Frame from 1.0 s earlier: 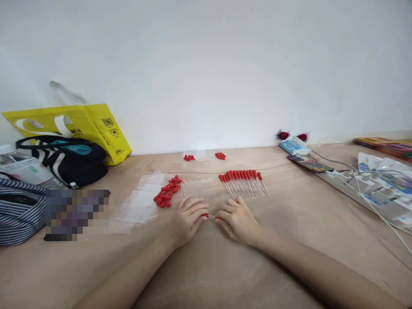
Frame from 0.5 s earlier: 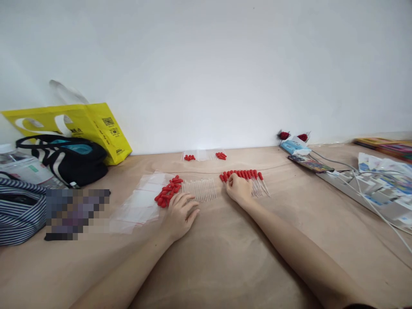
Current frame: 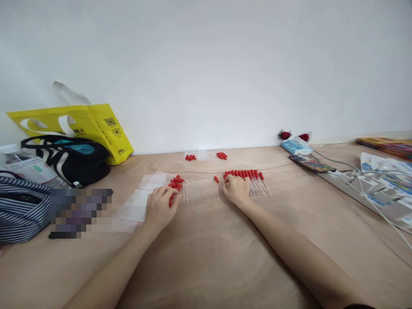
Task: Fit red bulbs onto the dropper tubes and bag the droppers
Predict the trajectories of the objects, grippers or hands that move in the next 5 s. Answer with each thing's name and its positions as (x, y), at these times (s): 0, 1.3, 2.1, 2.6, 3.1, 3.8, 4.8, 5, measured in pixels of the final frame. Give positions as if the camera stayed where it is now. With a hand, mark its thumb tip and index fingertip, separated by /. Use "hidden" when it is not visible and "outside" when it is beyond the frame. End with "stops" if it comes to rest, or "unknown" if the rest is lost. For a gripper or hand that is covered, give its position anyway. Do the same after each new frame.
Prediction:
red rubber bulb: (172, 200) (201, 209) (210, 215) (208, 213) (208, 220) (209, 216) (222, 178) (221, 178)
clear glass dropper tube: hidden (226, 216) (224, 211) (218, 214) (218, 218) (217, 217) hidden hidden
left hand: (179, 197)/(179, 196) (200, 211)/(206, 209) (209, 215)/(214, 214) (208, 213)/(210, 215) (211, 219)/(213, 223) (207, 214)/(211, 212) (177, 202)/(170, 198) (176, 201)/(169, 199)
right hand: (225, 183)/(226, 184) (235, 213)/(237, 215) (231, 212)/(229, 214) (226, 219)/(222, 220) (226, 219)/(221, 221) (221, 219)/(221, 220) (224, 185)/(227, 187) (216, 187)/(219, 189)

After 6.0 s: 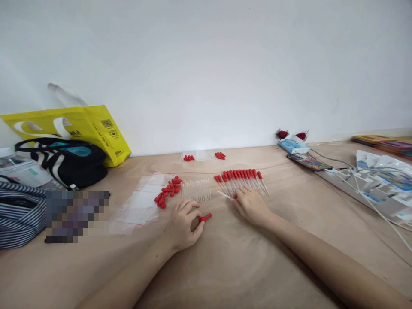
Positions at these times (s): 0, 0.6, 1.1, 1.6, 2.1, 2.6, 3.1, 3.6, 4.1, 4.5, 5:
red rubber bulb: (205, 218) (208, 217) (208, 209) (207, 213) (209, 222) (209, 222) (208, 202) (223, 177) hidden hidden hidden
clear glass dropper tube: (225, 195) (224, 213) (221, 208) (218, 215) (218, 221) (218, 220) (220, 209) hidden hidden hidden hidden
left hand: (201, 221)/(203, 220) (209, 216)/(211, 216) (207, 212)/(212, 209) (208, 213)/(211, 215) (211, 221)/(212, 225) (212, 222)/(214, 225) (202, 213)/(205, 201) (170, 200)/(160, 193) (169, 204)/(163, 200) (162, 192)/(162, 191) (176, 179)/(171, 179)
right hand: (233, 199)/(234, 200) (233, 211)/(231, 212) (232, 211)/(227, 211) (227, 220)/(220, 219) (228, 220)/(221, 221) (224, 219)/(219, 223) (226, 212)/(224, 213) (225, 184)/(226, 186) (216, 185)/(221, 189) (220, 183)/(223, 188) (215, 184)/(218, 188)

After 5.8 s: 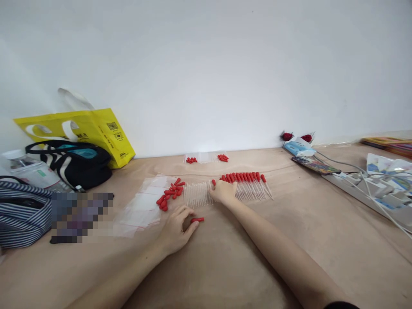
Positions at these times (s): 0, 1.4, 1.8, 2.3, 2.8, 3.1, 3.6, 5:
red rubber bulb: (198, 220) (207, 215) (208, 223) (208, 222) (209, 226) (208, 222) (220, 181) hidden
clear glass dropper tube: (210, 189) (217, 217) (218, 222) (219, 223) (218, 225) (216, 222) (226, 190) hidden
left hand: (197, 221)/(197, 219) (210, 216)/(212, 218) (210, 222)/(212, 226) (211, 223)/(212, 227) (212, 227)/(214, 230) (209, 222)/(212, 225) (201, 213)/(202, 201) (181, 180)/(176, 181)
right hand: (211, 188)/(216, 191) (227, 223)/(220, 221) (230, 223)/(218, 222) (226, 223)/(221, 227) (224, 224)/(220, 229) (222, 225)/(220, 226) (227, 193)/(225, 191) (215, 191)/(216, 195)

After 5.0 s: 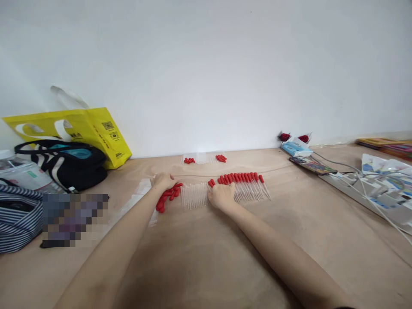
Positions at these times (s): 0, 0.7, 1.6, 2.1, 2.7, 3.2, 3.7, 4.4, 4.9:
red rubber bulb: (172, 178) (204, 218) (204, 215) (202, 218) (206, 230) (206, 223) (218, 183) hidden hidden
clear glass dropper tube: (209, 192) (227, 210) (217, 213) (213, 220) (217, 228) (215, 224) (223, 190) hidden hidden
left hand: (179, 181)/(174, 182) (200, 219)/(204, 218) (203, 218)/(205, 216) (205, 218)/(206, 221) (209, 230)/(211, 234) (207, 223)/(210, 227) (195, 213)/(196, 203) (167, 190)/(165, 192) (173, 180)/(167, 183)
right hand: (213, 192)/(214, 196) (240, 213)/(230, 212) (227, 217)/(219, 216) (222, 225)/(213, 222) (225, 228)/(220, 231) (221, 227)/(218, 229) (225, 193)/(223, 190) (216, 191)/(219, 193) (206, 191)/(209, 192)

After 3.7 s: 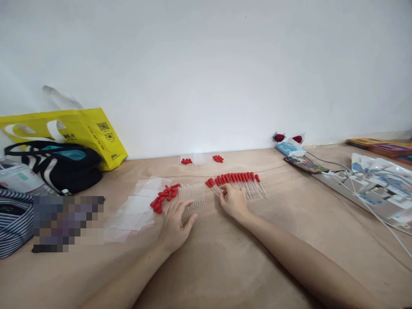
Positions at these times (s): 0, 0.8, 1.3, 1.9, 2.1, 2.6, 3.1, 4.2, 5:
red rubber bulb: hidden hidden (167, 185) (199, 217) (202, 217) (201, 216) (201, 223) (204, 228) (215, 182)
clear glass dropper tube: hidden hidden (203, 192) (220, 196) (221, 207) (212, 217) (211, 222) (213, 227) (219, 190)
left hand: (193, 213)/(194, 203) (165, 191)/(163, 193) (170, 181)/(164, 184) (200, 219)/(202, 217) (201, 218)/(205, 216) (202, 219)/(206, 217) (203, 222)/(205, 226) (207, 229)/(207, 232) (193, 215)/(193, 205)
right hand: (222, 193)/(221, 191) (213, 191)/(216, 193) (204, 191)/(207, 192) (221, 196)/(219, 197) (229, 212)/(222, 210) (221, 223)/(216, 224) (221, 226)/(214, 226) (218, 227)/(214, 230) (221, 191)/(221, 191)

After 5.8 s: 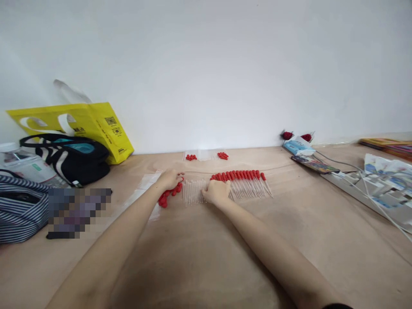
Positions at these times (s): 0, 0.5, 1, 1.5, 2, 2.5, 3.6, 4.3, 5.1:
red rubber bulb: (180, 176) (180, 173) (205, 216) (208, 212) (205, 211) (209, 220) (214, 179) (213, 180) (215, 175)
clear glass dropper tube: (204, 191) (210, 185) (224, 207) (220, 209) (216, 214) (219, 220) (220, 188) hidden hidden
left hand: (182, 179)/(184, 178) (185, 175)/(186, 174) (204, 220)/(207, 219) (208, 213)/(211, 213) (209, 212)/(210, 214) (212, 219)/(213, 223) (198, 205)/(196, 194) (184, 194)/(182, 193) (181, 185)/(179, 188)
right hand: (203, 189)/(209, 191) (213, 186)/(215, 189) (234, 209)/(226, 208) (229, 215)/(222, 213) (225, 221)/(217, 218) (227, 220)/(221, 221) (222, 188)/(221, 186) (213, 185)/(216, 188) (207, 187)/(209, 189)

